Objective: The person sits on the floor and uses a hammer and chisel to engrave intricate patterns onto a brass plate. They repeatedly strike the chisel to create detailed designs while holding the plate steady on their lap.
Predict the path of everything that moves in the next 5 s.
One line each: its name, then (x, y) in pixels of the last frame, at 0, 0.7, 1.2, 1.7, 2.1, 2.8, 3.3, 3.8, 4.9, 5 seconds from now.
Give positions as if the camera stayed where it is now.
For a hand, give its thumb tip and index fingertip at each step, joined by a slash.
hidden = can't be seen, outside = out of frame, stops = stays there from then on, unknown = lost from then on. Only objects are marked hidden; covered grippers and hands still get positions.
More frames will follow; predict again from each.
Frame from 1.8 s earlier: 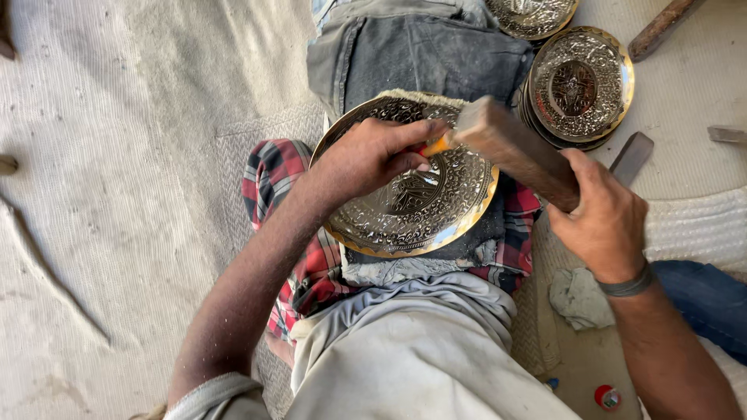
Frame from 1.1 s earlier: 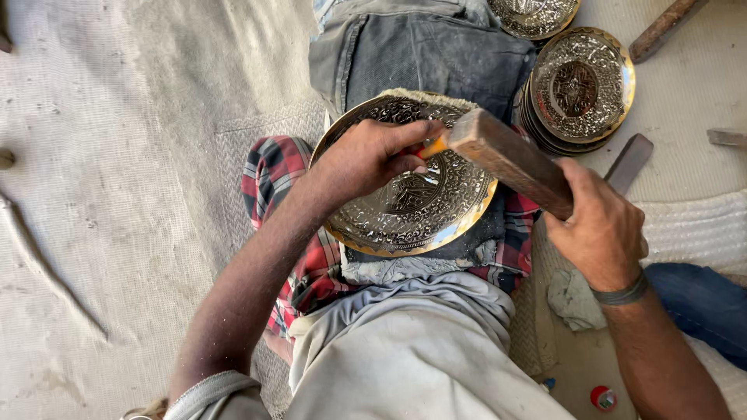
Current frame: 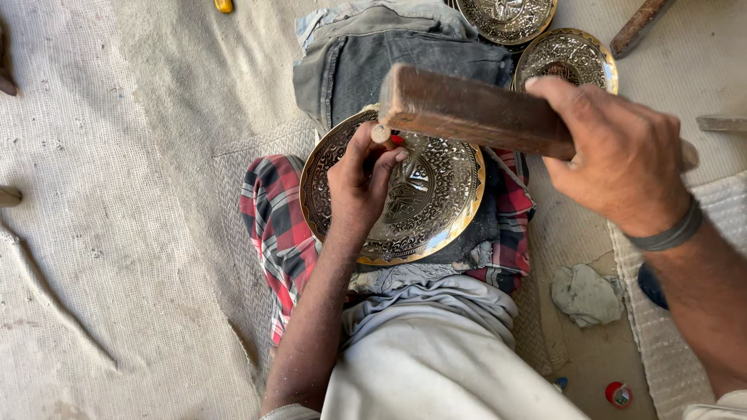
wooden mallet stick: (514, 120) (506, 114) (503, 127) (506, 125) (510, 104) (506, 121) (515, 125) (542, 106) (504, 145) (520, 146)
right hand: (550, 146)/(544, 88) (566, 147)/(546, 82) (555, 148)/(536, 87) (573, 150)/(558, 89) (562, 133)/(548, 79) (552, 148)/(544, 88) (556, 154)/(557, 88) (547, 153)/(561, 95) (541, 171)/(533, 106) (558, 162)/(544, 105)

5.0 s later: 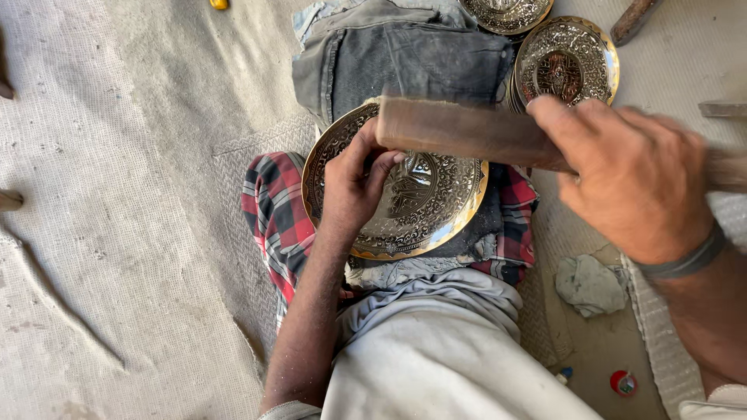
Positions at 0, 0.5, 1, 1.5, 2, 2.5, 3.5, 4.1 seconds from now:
wooden mallet stick: (519, 139) (511, 112) (504, 136) (524, 129) (508, 103) (534, 85) (546, 120) (538, 128)
orange-handled chisel: hidden (390, 143) (390, 143) (391, 143) (384, 148) (384, 145) (395, 128) (417, 132)
left hand: (400, 157)/(385, 118) (400, 160)/(386, 122) (399, 159)/(383, 122) (398, 159)/(382, 121) (396, 159)/(379, 124) (396, 160)/(377, 124) (407, 150)/(391, 112) (423, 148)/(422, 100)
right hand: (559, 154)/(542, 96) (565, 155)/(546, 96) (549, 159)/(534, 97) (567, 149)/(559, 88) (566, 132)/(556, 83) (559, 153)/(559, 80) (533, 177)/(562, 122) (563, 162)/(584, 101)

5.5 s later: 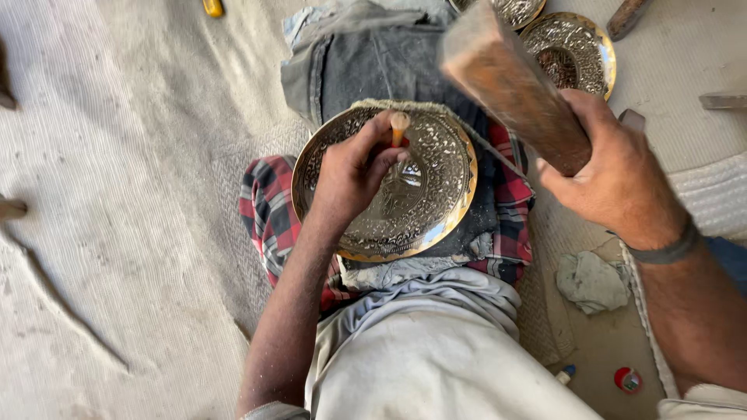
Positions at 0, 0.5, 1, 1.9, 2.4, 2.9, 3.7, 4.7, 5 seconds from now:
wooden mallet stick: (528, 103) (522, 135) (520, 119) (508, 166) (546, 146) (563, 129) (562, 129) (541, 167) (484, 165)
orange-handled chisel: (397, 135) (399, 143) (402, 144) (419, 131) (422, 138) (427, 136) (429, 144) (433, 155) (339, 55)
left hand: (405, 159)/(397, 117) (405, 162)/(396, 122) (410, 168)/(402, 125) (422, 153)/(421, 105) (425, 156)/(425, 109) (429, 160)/(429, 115) (431, 168)/(435, 123) (428, 179)/(440, 141) (364, 85)/(334, 39)
right hand: (546, 173)/(544, 103) (554, 171)/(554, 103) (549, 175)/(545, 117) (521, 209)/(541, 158) (560, 164)/(576, 108) (560, 181)/(572, 124) (550, 190)/(566, 137) (525, 215)/(547, 169) (467, 218)/(495, 173)

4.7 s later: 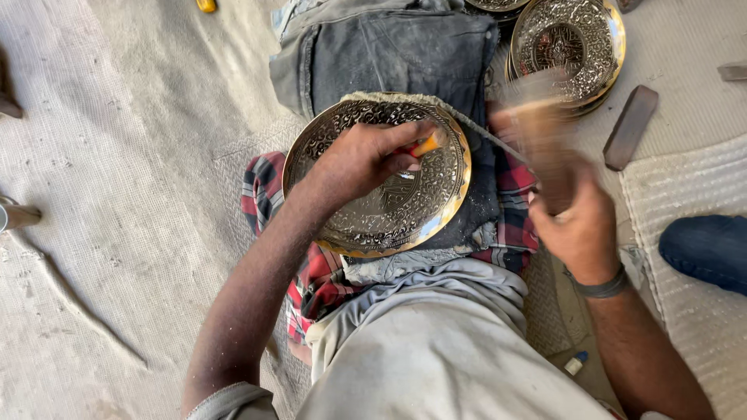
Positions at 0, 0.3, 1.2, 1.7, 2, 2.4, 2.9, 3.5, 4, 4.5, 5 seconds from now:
wooden mallet stick: (544, 152) (482, 153) (549, 150) (506, 109) (538, 50) (347, 27) (545, 67) (578, 160) (607, 157) (598, 130) (543, 136)
orange-handled chisel: (425, 146) (316, 47) (445, 115) (309, 84) (328, 67) (335, 59) (352, 69) (459, 120) (458, 117) (458, 119) (454, 114)
large engraved brass plate: (377, 177) (379, 176) (397, 166) (409, 167) (406, 171) (406, 171) (408, 160) (397, 167) stops
frayed beige rope: (434, 100) (434, 100) (434, 100) (472, 105) (489, 106) (371, 95) (450, 79) (441, 83) stops
left hand: (421, 171)/(432, 130) (344, 77)/(310, 30) (439, 142)/(452, 93) (312, 106)/(307, 57) (335, 97)/(329, 57) (347, 76)/(327, 25) (349, 95)/(347, 57) (449, 140)/(472, 96) (451, 130)/(478, 88) (448, 129)/(480, 98) (442, 129)/(467, 93)
right hand: (528, 203)/(550, 154) (467, 209)/(495, 160) (519, 199)/(538, 167) (491, 156)/(500, 96) (515, 115)/(500, 56) (400, 92)/(364, 20) (498, 135)/(523, 90) (538, 197)/(566, 172) (555, 166)/(589, 146) (536, 179)/(574, 146) (542, 177)/(573, 141)

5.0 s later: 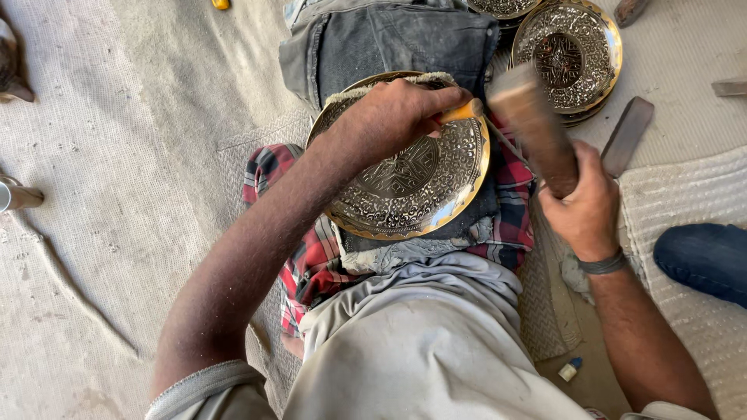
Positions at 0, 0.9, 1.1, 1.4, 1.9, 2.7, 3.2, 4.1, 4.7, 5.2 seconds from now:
wooden mallet stick: (542, 140) (589, 118) (591, 115) (539, 129) (566, 144) (562, 144) (549, 161) (559, 170) (546, 178) (577, 174)
orange-handled chisel: (455, 113) (443, 115) (437, 115) (435, 115) (428, 108) (460, 120) (460, 123) (454, 133) (447, 138) (442, 140)
left hand: (442, 127)/(468, 92) (432, 137)/(450, 95) (431, 138)/(445, 97) (428, 141)/(440, 98) (433, 128)/(436, 81) (450, 135)/(475, 98) (447, 140)/(472, 108) (439, 148)/(471, 119) (438, 151)/(466, 124) (432, 153)/(465, 125)
right hand: (540, 181)/(571, 146) (543, 170)/(572, 136) (544, 169)/(572, 134) (543, 170)/(571, 131) (534, 195)/(557, 164) (549, 182)/(576, 149) (542, 196)/(570, 163) (533, 209)/(560, 179) (527, 216)/(553, 186) (527, 212)/(554, 187)

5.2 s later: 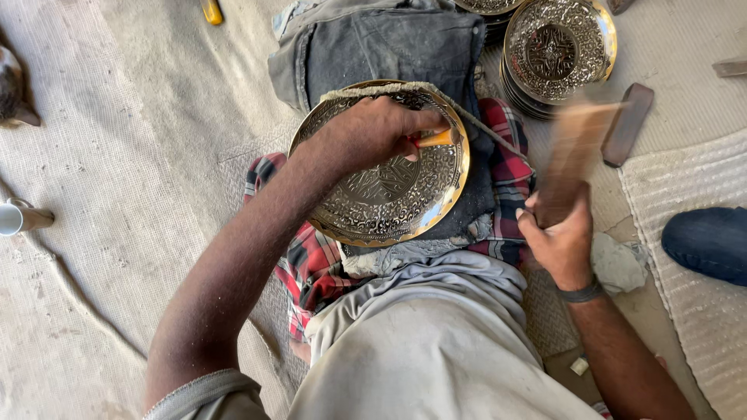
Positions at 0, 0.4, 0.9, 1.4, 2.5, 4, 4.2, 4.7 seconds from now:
wooden mallet stick: (570, 169) (578, 152) (514, 166) (551, 164) (516, 172) (561, 142) (526, 153) (530, 165)
orange-handled chisel: (431, 140) (428, 140) (426, 139) (397, 125) (423, 147) (418, 145) stops
left hand: (422, 154)/(453, 124) (418, 155)/(447, 124) (413, 153)/(435, 124) (402, 152)/(396, 105) (415, 167)/(434, 125) (413, 166)/(430, 127) stops
right hand: (521, 209)/(548, 183) (522, 205)/(550, 171) (526, 202)/(551, 167) (520, 214)/(548, 179) (535, 210)/(552, 177) (531, 195)/(553, 160) stops

